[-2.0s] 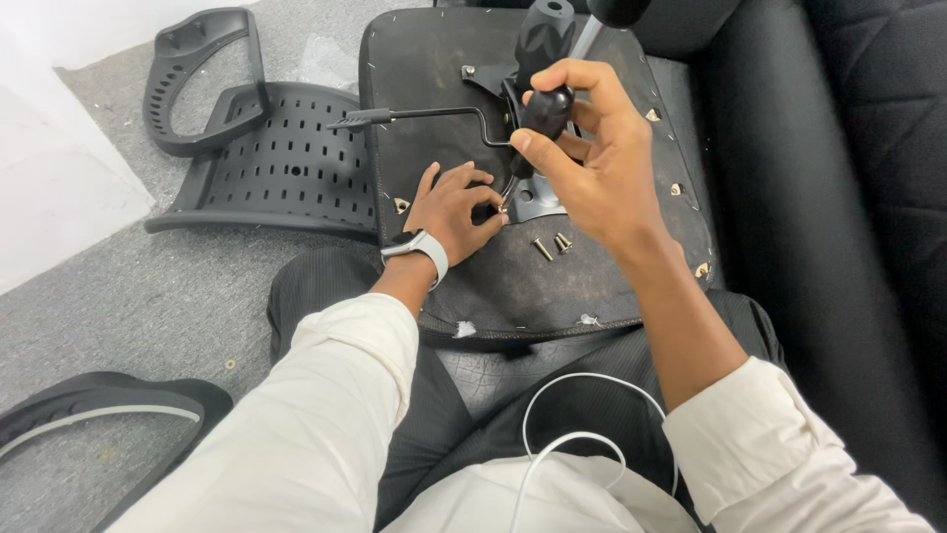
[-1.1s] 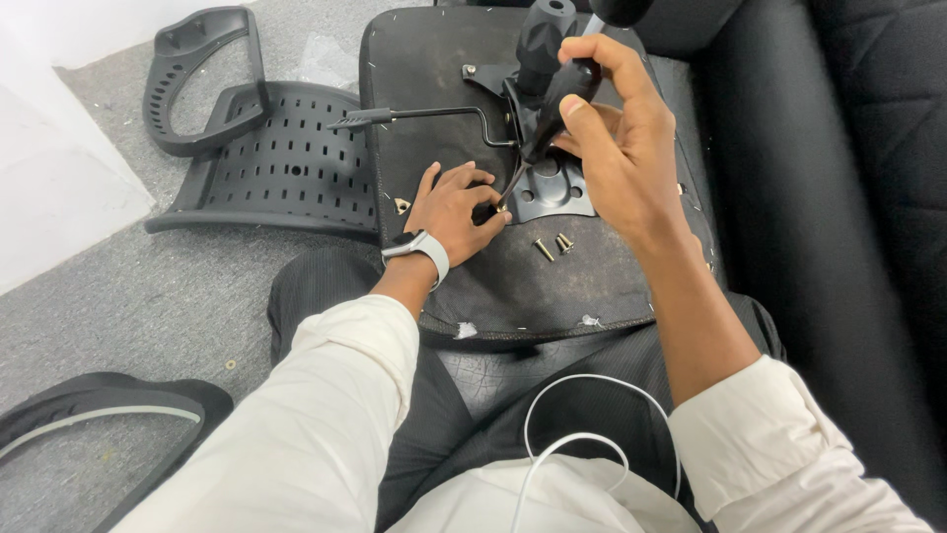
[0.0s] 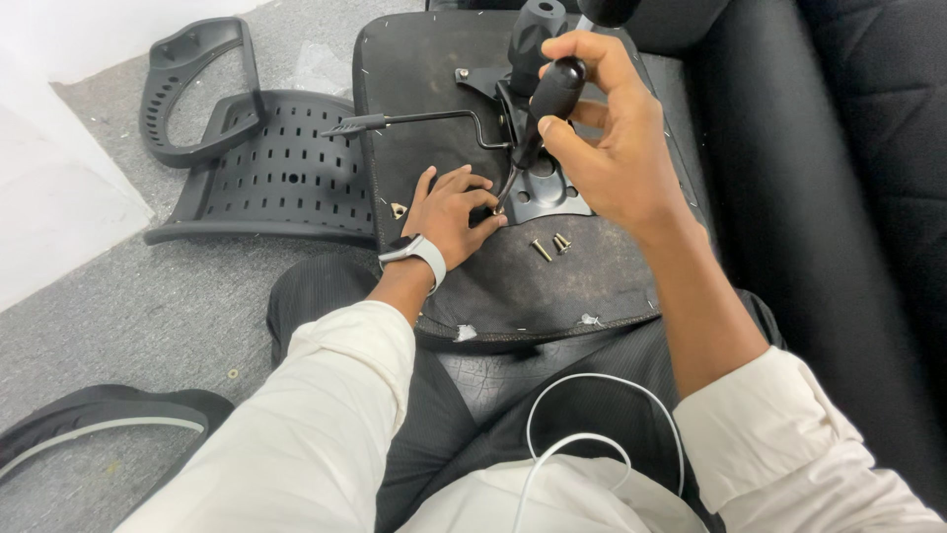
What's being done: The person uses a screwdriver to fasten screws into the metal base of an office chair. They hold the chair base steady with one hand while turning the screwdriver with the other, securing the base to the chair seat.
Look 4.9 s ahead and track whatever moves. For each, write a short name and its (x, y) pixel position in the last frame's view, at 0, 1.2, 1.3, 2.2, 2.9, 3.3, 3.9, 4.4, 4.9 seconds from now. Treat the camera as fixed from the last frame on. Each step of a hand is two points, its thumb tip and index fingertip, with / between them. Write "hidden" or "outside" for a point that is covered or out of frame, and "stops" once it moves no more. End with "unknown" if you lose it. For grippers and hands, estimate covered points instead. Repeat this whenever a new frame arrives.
black-handled screwdriver: (533, 136) (536, 139) (537, 136) (534, 136) (526, 137) (535, 142) (654, 138) (701, 223) (677, 252)
brass-colored screw: (497, 210) (499, 210) (499, 210) (496, 210) (496, 211) (498, 208) (494, 198) (521, 183) (534, 204)
left hand: (501, 223)/(492, 213) (502, 222)/(492, 212) (502, 222)/(492, 212) (501, 220)/(494, 213) (506, 217)/(492, 212) (503, 224)/(497, 214) (499, 208)/(488, 203) (527, 188)/(524, 168) (583, 229)/(577, 223)
right hand: (550, 121)/(551, 53) (550, 121)/(561, 81) (547, 116)/(546, 60) (562, 119)/(555, 80) (537, 105)/(532, 48) (561, 106)/(572, 53) (746, 84)/(775, 53) (782, 179)/(731, 170) (745, 208)/(705, 205)

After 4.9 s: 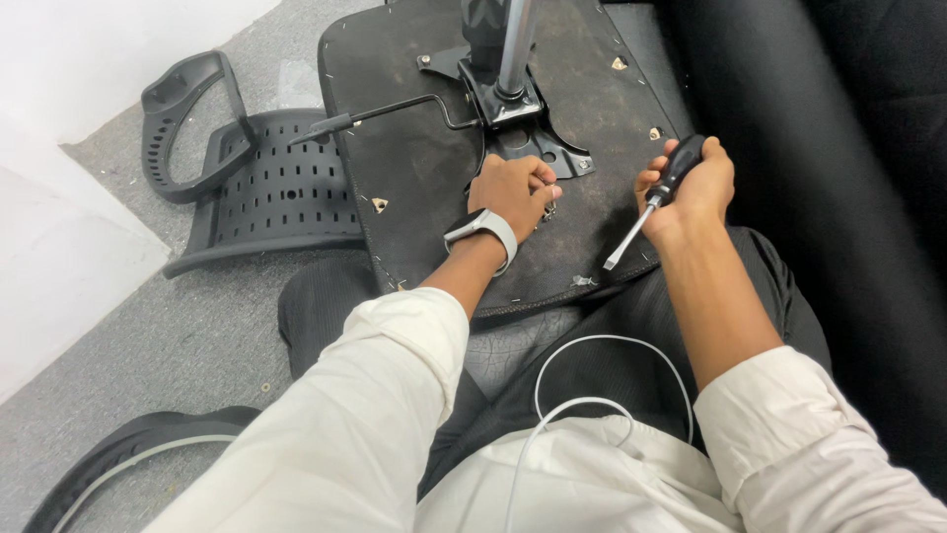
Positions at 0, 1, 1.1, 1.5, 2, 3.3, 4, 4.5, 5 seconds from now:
black-handled screwdriver: (657, 198) (591, 241) (592, 243) (618, 233) (654, 184) (586, 244) stops
brass-colored screw: (502, 173) (534, 207) (534, 204) stops
left hand: (556, 191)/(549, 185) (526, 206)/(528, 183) (526, 208)/(528, 185) (521, 196)/(523, 175) (542, 203)/(538, 188) (534, 218)/(546, 192) (534, 201)/(536, 189) (538, 216)/(539, 203) (536, 197)/(536, 198)
right hand: (720, 140)/(677, 144) (553, 204)/(571, 167) (552, 205)/(570, 165) (603, 167)/(630, 150) (664, 107)/(692, 105) (549, 200)/(561, 181) (547, 204)/(559, 183) (554, 203)/(567, 178) (543, 208)/(555, 171)

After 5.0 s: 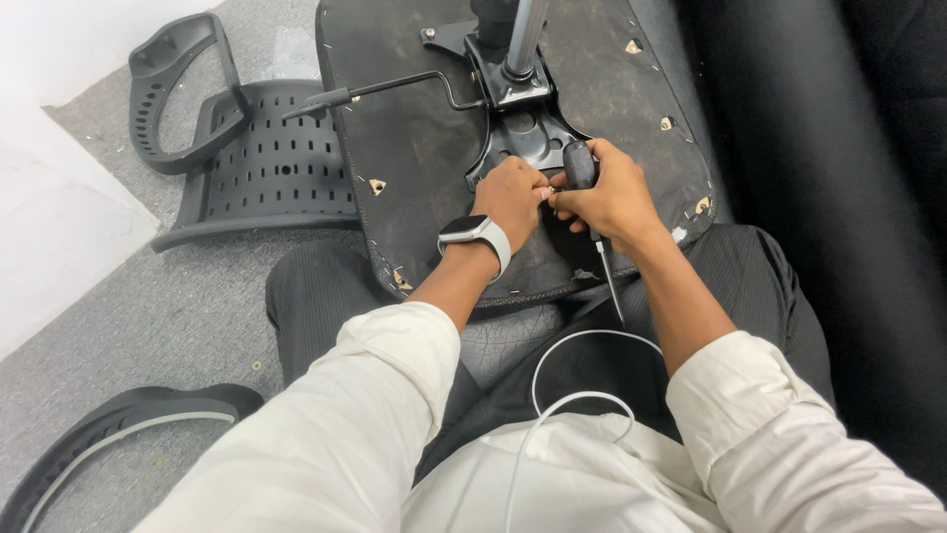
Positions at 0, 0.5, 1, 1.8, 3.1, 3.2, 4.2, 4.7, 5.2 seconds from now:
black-handled screwdriver: (595, 231) (598, 229) (596, 231) (597, 232) (600, 227) (606, 221) (675, 74) (660, 79) (655, 75)
left hand: (548, 187)/(547, 188) (545, 197)/(540, 190) (544, 188)/(541, 191) (537, 201)/(543, 192) (554, 169)/(539, 174) (553, 164)/(539, 169) (593, 160)/(594, 133) (592, 160)/(590, 147) (590, 159)/(593, 147)
right hand: (555, 199)/(568, 161) (561, 186)/(578, 154) (556, 187)/(574, 162) (562, 193)/(580, 153) (563, 185)/(579, 159) (569, 172)/(586, 148) (680, 32)/outside (663, 50)/outside (658, 49)/outside

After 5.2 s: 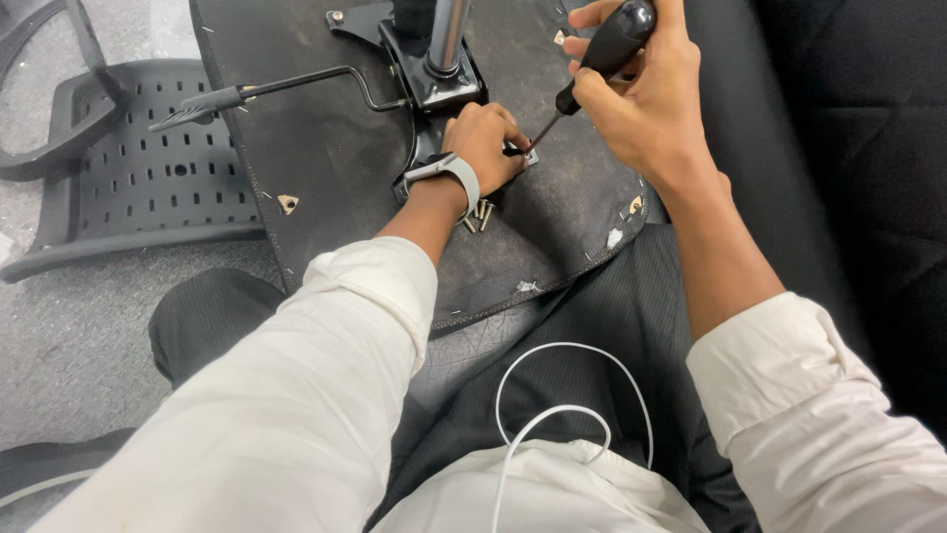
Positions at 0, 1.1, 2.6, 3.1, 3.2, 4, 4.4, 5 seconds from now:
black-handled screwdriver: (580, 86) (577, 84) (563, 84) (561, 78) (567, 79) (571, 79) (580, 78) (570, 84)
right hand: (581, 60)/(608, 3) (566, 40)/(598, 3) (552, 47)/(582, 9) (569, 54)/outside (574, 46)/outside (583, 40)/outside (586, 40)/outside (580, 46)/(585, 5)

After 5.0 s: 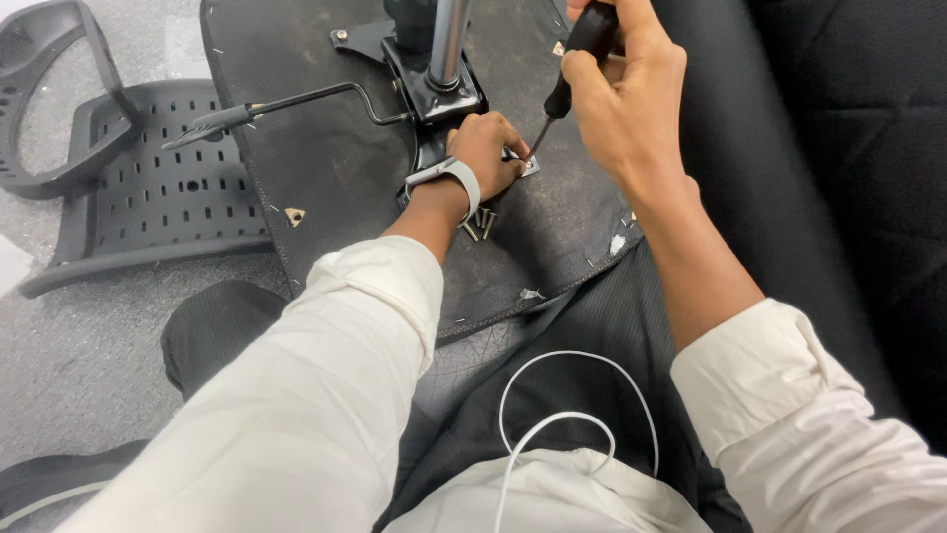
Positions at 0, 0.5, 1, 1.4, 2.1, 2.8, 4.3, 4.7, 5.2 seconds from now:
black-handled screwdriver: (567, 87) (578, 86) (577, 84) (580, 86) (586, 84) (582, 85) (574, 89) stops
right hand: (576, 49)/(580, 8) (580, 37)/outside (597, 44)/(621, 4) (596, 45)/outside (605, 45)/(625, 23) (592, 50)/(624, 24) (596, 38)/(607, 19) (600, 41)/(611, 22) (589, 39)/(591, 30)

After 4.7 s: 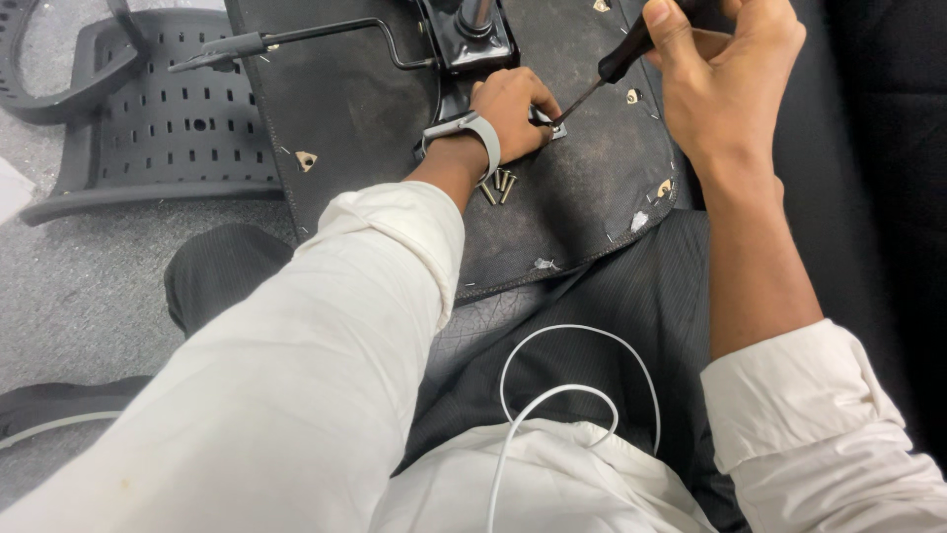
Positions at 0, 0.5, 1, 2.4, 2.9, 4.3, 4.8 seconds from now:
black-handled screwdriver: (624, 55) (622, 53) (631, 58) (615, 50) (605, 51) (624, 54) (609, 53)
right hand: outside outside (667, 8)/outside outside/(651, 37) outside (628, 17)/outside (623, 27)/outside

